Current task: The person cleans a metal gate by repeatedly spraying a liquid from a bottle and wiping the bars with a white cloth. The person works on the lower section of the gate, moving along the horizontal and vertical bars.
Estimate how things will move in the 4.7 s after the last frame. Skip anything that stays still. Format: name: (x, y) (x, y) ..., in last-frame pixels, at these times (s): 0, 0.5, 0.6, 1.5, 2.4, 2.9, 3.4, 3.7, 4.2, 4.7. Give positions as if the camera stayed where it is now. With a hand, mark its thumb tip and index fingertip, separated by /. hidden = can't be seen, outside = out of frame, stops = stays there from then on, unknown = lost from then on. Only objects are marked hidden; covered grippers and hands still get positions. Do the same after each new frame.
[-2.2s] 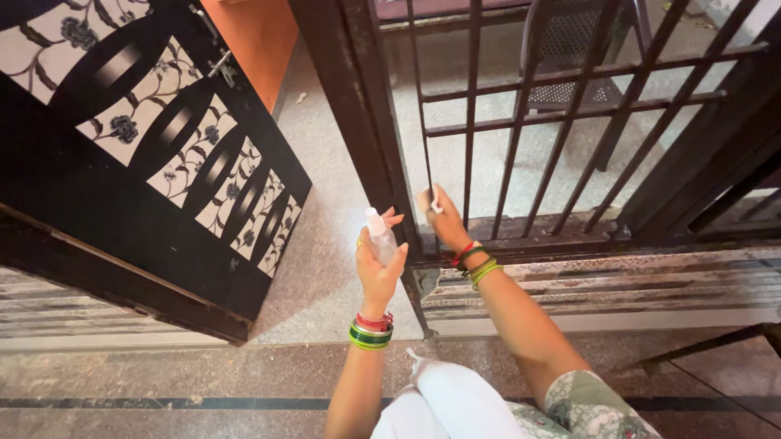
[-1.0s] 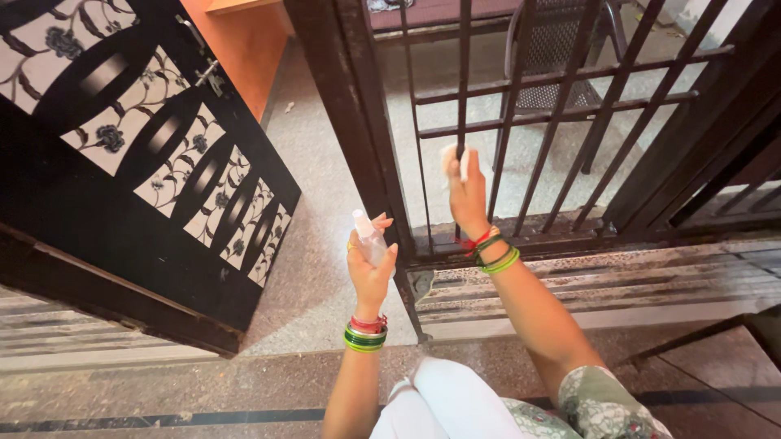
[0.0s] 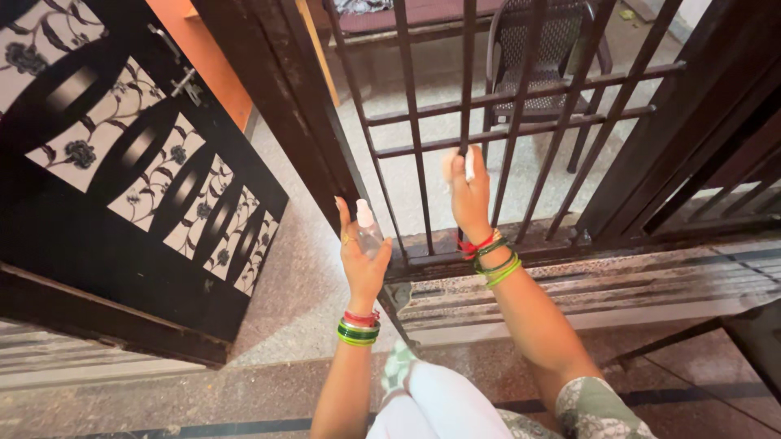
small clear spray bottle: (369, 229) (368, 221) (369, 220) (412, 198) (402, 186) (401, 186) (403, 188) (400, 193) (402, 190) (403, 187)
white cloth: (459, 166) (516, 239) (525, 226) (528, 244) (526, 236) (569, 137) (574, 228) (586, 181) (595, 170) (567, 231)
left hand: (388, 240)/(373, 223) (390, 231)/(345, 199) (392, 230)/(351, 198) (436, 210)/(407, 182) (428, 201)/(411, 180) stops
right hand: (458, 159)/(453, 157) (521, 246)/(522, 230) (529, 232)/(533, 218) (535, 244)/(532, 231) (529, 228)/(524, 217) (579, 137)/(570, 125) (582, 227)/(583, 215) (586, 185)/(593, 167) (587, 170)/(588, 165) (566, 250)/(567, 225)

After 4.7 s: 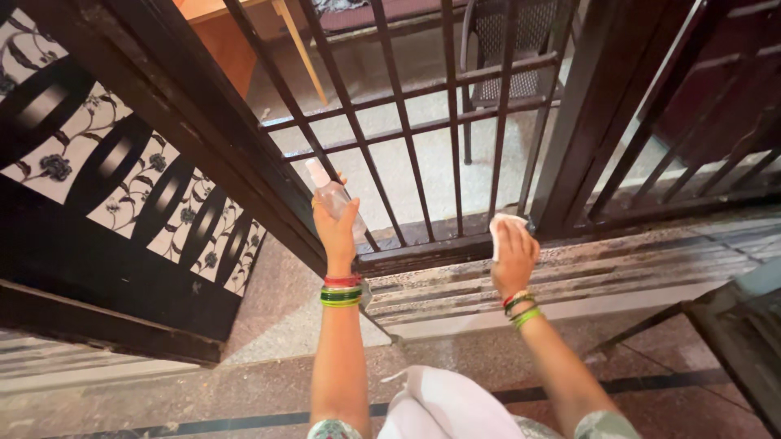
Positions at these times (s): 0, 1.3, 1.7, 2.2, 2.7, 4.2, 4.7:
small clear spray bottle: (331, 194) (341, 198) (344, 197) (348, 201) (345, 191) (335, 197) (338, 201)
white cloth: (505, 230) (481, 239) (487, 260) (435, 259) (408, 240) (445, 250) (378, 248)
left hand: (357, 203)/(338, 186) (361, 210)/(347, 182) (364, 210)/(351, 186) (366, 217)/(351, 178) (365, 209)/(355, 183) (357, 209)/(344, 188) (360, 212)/(347, 186)
right hand: (504, 250)/(504, 225) (477, 251)/(467, 228) (486, 280)/(478, 254) (424, 270)/(424, 247) (391, 271)/(409, 266) (437, 277)/(438, 245) (359, 280)/(359, 250)

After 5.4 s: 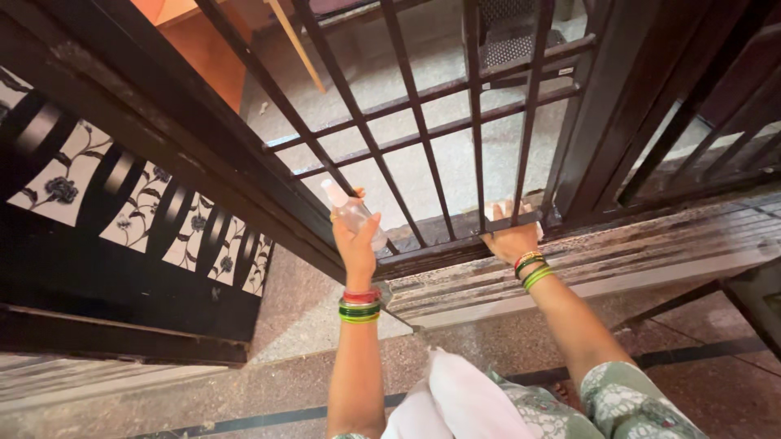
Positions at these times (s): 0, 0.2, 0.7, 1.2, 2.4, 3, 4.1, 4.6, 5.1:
small clear spray bottle: (350, 210) (350, 211) (356, 212) (355, 213) (358, 211) (359, 208) (364, 208) stops
white cloth: (510, 216) (460, 226) (416, 242) (574, 238) (550, 212) (553, 225) (591, 199) (661, 13) (568, 212)
right hand: (480, 231)/(495, 206) (436, 256)/(465, 263) (410, 262)/(401, 251) (577, 253)/(581, 237) (553, 226)/(548, 213) (554, 248)/(556, 231) (559, 205)/(599, 171) (628, 56)/(636, 18) (565, 228)/(551, 214)

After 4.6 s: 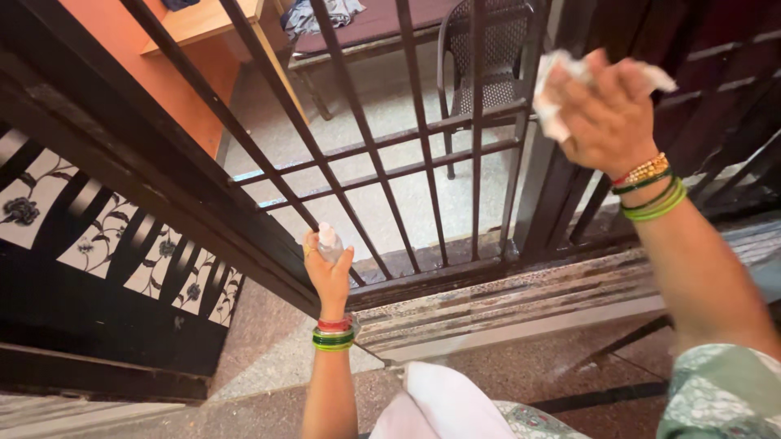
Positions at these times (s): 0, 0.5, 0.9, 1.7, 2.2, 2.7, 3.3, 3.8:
white cloth: (580, 88) (523, 253) (583, 75) (554, 217) (585, 154) (558, 232) (527, 151) (502, 242)
right hand: (557, 120)/(561, 90) (521, 268)/(508, 254) (567, 107)/(581, 48) (529, 230)/(556, 194) (538, 154)/(598, 127) (518, 216)/(574, 212) (511, 171)/(505, 159) (492, 251)/(498, 227)

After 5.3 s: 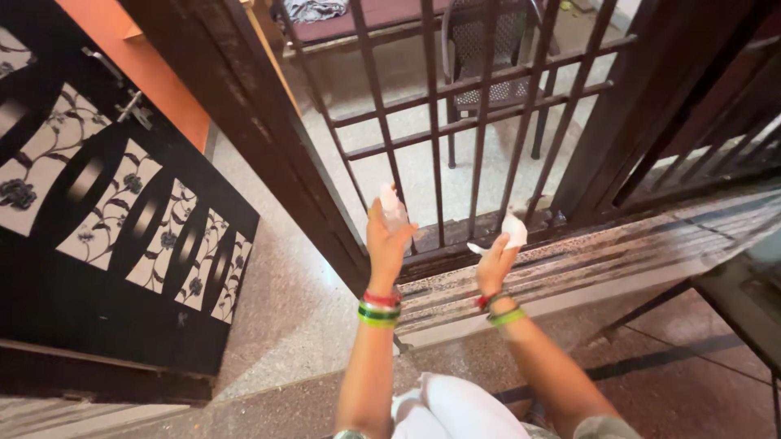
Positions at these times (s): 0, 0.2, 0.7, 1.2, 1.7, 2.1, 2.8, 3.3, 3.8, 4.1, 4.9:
small clear spray bottle: (394, 211) (366, 242) (324, 237) (327, 232) (322, 240) (321, 240) (322, 239) (321, 243) (322, 242) stops
white cloth: (509, 233) (485, 174) (471, 234) (445, 154) (432, 253) (403, 182) (415, 279) (366, 183) (394, 265) (443, 254) (421, 238)
left hand: (413, 225)/(393, 192) (391, 252)/(368, 221) (346, 252)/(329, 226) (347, 246)/(333, 225) (343, 253)/(324, 228) (341, 255)/(328, 232) (341, 252)/(327, 228) (343, 256)/(325, 232) (342, 255)/(328, 230) (348, 254)/(334, 232) (347, 250)/(330, 227)
right hand: (501, 231)/(501, 215) (487, 181)/(476, 173) (467, 229)/(464, 224) (437, 156)/(429, 165) (428, 256)/(422, 238) (393, 183)/(386, 177) (431, 274)/(420, 267) (340, 190)/(343, 179) (397, 276)/(393, 261) (454, 260)/(454, 247) (420, 271)/(421, 244)

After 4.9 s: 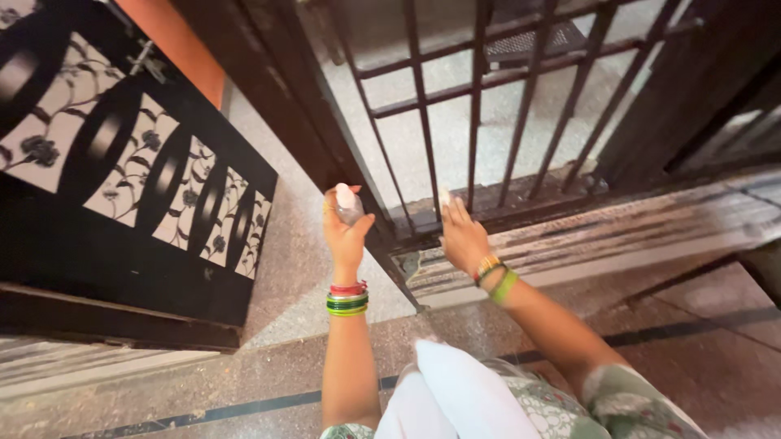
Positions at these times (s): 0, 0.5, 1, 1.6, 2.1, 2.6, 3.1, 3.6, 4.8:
small clear spray bottle: (348, 204) (347, 200) (350, 191) (344, 195) (338, 195) (340, 194) (343, 194) (341, 194) (354, 182)
white cloth: (447, 202) (446, 197) (539, 236) (604, 177) (603, 171) (577, 224) (563, 209) (567, 206) (465, 199)
left hand: (370, 217)/(351, 192) (373, 208)/(352, 187) (372, 189)/(352, 175) (366, 191)/(346, 180) (359, 191)/(341, 180) (362, 189)/(340, 177) (366, 192)/(340, 175) (365, 193)/(343, 179) (378, 184)/(362, 179)
right hand: (445, 238)/(446, 209) (450, 222)/(447, 199) (549, 241)/(545, 233) (596, 210)/(594, 173) (598, 203)/(592, 172) (582, 229)/(581, 222) (554, 224)/(556, 215) (558, 218)/(560, 194) (452, 230)/(462, 226)

